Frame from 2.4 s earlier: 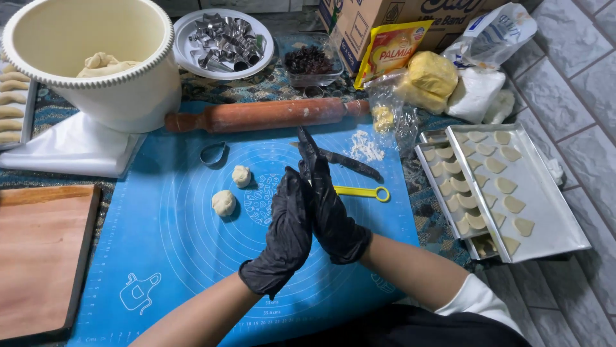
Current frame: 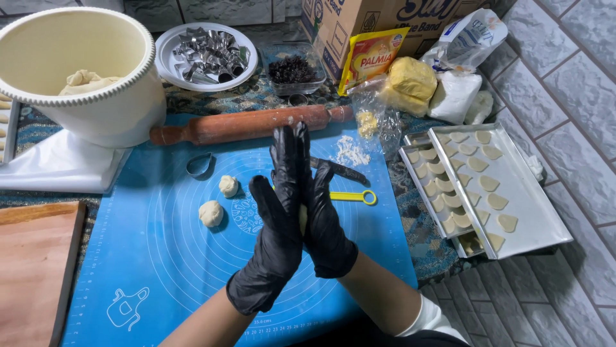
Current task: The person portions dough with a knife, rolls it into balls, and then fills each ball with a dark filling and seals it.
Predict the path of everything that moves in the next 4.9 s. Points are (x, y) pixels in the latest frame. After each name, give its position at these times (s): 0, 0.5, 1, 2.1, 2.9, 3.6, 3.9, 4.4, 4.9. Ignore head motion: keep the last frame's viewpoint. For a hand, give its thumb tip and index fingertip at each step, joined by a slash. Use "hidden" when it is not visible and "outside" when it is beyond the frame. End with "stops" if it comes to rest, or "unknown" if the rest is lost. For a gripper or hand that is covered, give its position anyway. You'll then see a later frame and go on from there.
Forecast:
small piece of pale dough: (303, 220) (292, 224) (291, 218) (283, 180) (319, 193) (296, 197) (282, 182) (295, 191) (286, 185)
left hand: (275, 168)/(292, 130) (299, 167)/(265, 132) (265, 177)/(287, 166) (285, 179)/(278, 170) (318, 215)/(320, 204) (280, 182)/(282, 191) (273, 173)/(268, 169) (312, 203)/(299, 194) (299, 188)/(288, 184)
right hand: (332, 177)/(298, 156) (348, 172)/(306, 143) (277, 160)/(299, 140) (291, 176)/(286, 180) (325, 170)/(320, 172) (298, 169)/(295, 168) (285, 185)/(279, 178) (290, 176)/(290, 176) (281, 175)/(285, 174)

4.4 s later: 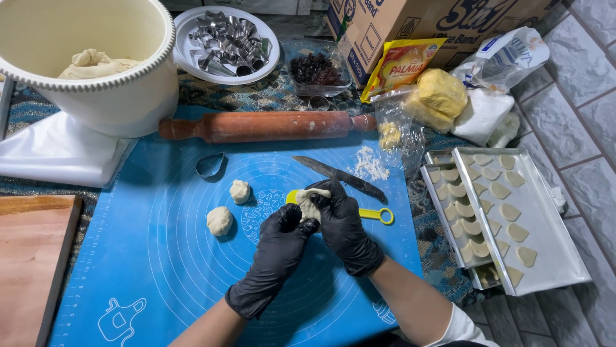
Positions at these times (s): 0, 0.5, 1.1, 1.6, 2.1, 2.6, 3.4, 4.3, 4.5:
small piece of pale dough: (309, 203) (302, 197) (301, 203) (310, 227) (299, 201) (309, 187) (307, 203) (304, 202) (304, 210)
left hand: (326, 217)/(311, 205) (315, 201)/(302, 194) (294, 195)/(292, 192) (301, 221)/(300, 198) (275, 181)/(276, 185) (311, 199)/(302, 184) (301, 209)/(302, 189) (309, 206)/(305, 196) (305, 210)/(304, 207)
right hand: (307, 187)/(306, 187) (300, 189)/(302, 187) (294, 197)/(296, 176) (309, 205)/(313, 203) (327, 168)/(330, 170) (301, 190)/(304, 172) (309, 216)/(309, 203) (312, 205)/(306, 180) (307, 210)/(305, 200)

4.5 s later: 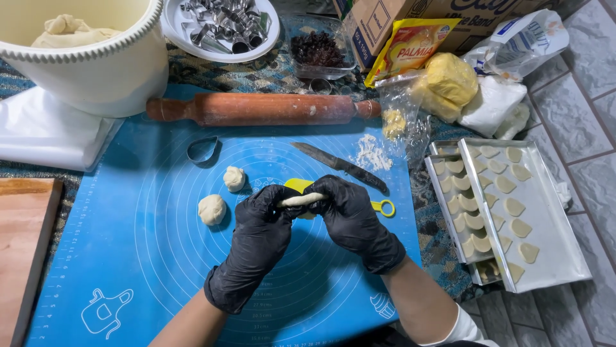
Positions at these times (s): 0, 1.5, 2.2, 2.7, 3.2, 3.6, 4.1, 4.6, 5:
small piece of pale dough: (302, 200) (304, 186) (298, 192) (306, 185) (296, 191) (299, 198) (309, 177) (312, 187) (305, 200)
left hand: (304, 200)/(302, 197) (303, 193)/(295, 177) (291, 195)/(293, 185) (303, 200)/(297, 176) (289, 188)/(288, 190) (294, 199)/(292, 191) (302, 193)/(287, 159) (317, 198)/(304, 173) (308, 192)/(302, 182)
right hand: (306, 200)/(304, 189) (306, 200)/(305, 174) (302, 187)/(295, 194) (317, 185)/(315, 183) (305, 197)/(301, 196) (294, 204)/(292, 183) (304, 181)/(300, 181) (309, 194)/(310, 175) (297, 200)/(298, 192)

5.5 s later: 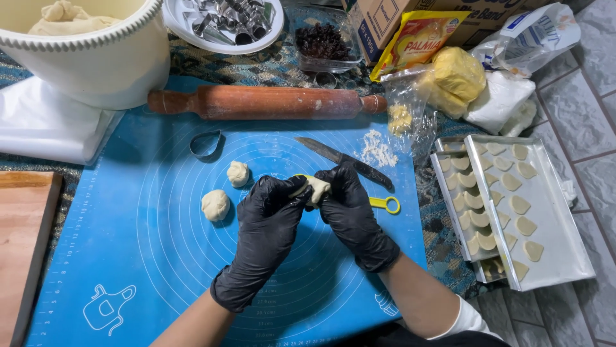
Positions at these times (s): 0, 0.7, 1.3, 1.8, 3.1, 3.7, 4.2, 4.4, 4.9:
small piece of pale dough: (316, 189) (321, 191) (337, 186) (322, 193) (314, 208) (314, 210) (318, 207) (314, 210) (314, 218)
left hand: (307, 183)/(299, 175) (301, 199)/(310, 182) (290, 178)/(282, 174) (297, 182)/(272, 202) (301, 190)/(290, 187) (304, 185)/(296, 179) (292, 192)/(298, 182) (294, 186)/(294, 191) (296, 186)/(290, 184)
right hand: (315, 194)/(307, 186) (312, 194)/(305, 171) (323, 192)/(321, 174) (318, 208)/(309, 185) (289, 212)/(285, 198) (291, 210)/(292, 202) (296, 213)/(290, 199) (291, 217)/(283, 197) (288, 221)/(278, 196)

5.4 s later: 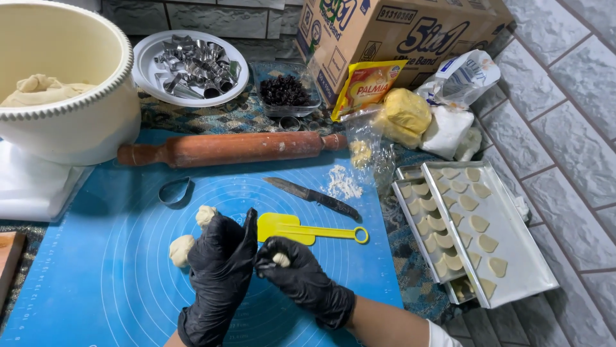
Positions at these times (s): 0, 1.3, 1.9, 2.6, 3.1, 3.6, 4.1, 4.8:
small piece of pale dough: (281, 259) (278, 264) (285, 222) (287, 204) (287, 224) (247, 224) (278, 216) (278, 229)
left hand: (254, 220)/(240, 238) (246, 238)/(236, 231) (259, 260)/(182, 174) (248, 225)/(257, 216) (255, 233)/(263, 231) (248, 223)/(249, 233) (260, 232)/(260, 198) (279, 238)/(279, 218)
right hand: (256, 270)/(257, 261) (260, 280)/(256, 276) (281, 225)/(274, 227) (290, 209)/(286, 189) (286, 223)/(283, 222) (269, 238)/(260, 215) (273, 221)/(269, 209) (282, 225)/(286, 218)

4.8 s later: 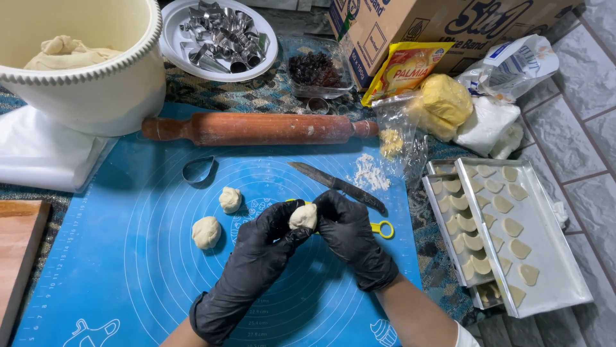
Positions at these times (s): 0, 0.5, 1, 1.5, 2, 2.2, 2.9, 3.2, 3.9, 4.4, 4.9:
small piece of pale dough: (303, 217) (291, 221) (291, 217) (290, 220) (328, 188) (332, 201) (298, 209) (312, 198) (298, 219) (266, 211) (295, 205)
left hand: (307, 228)/(306, 207) (272, 237)/(292, 218) (290, 219)/(301, 206) (269, 232)/(292, 205) (278, 211)/(277, 183) (275, 208)/(278, 186) (297, 209)/(292, 194) (294, 217)/(294, 195) (306, 223)/(302, 210) (268, 202)/(275, 201) (302, 205)/(295, 192)
right hand: (307, 213)/(311, 206) (288, 232)/(289, 207) (299, 222)/(296, 202) (287, 228)/(282, 210) (325, 195)/(318, 187) (324, 204)/(323, 192) (300, 222)/(295, 196) (308, 210)/(308, 195) (299, 227)/(294, 193) (280, 225)/(281, 201) (302, 206)/(295, 194)

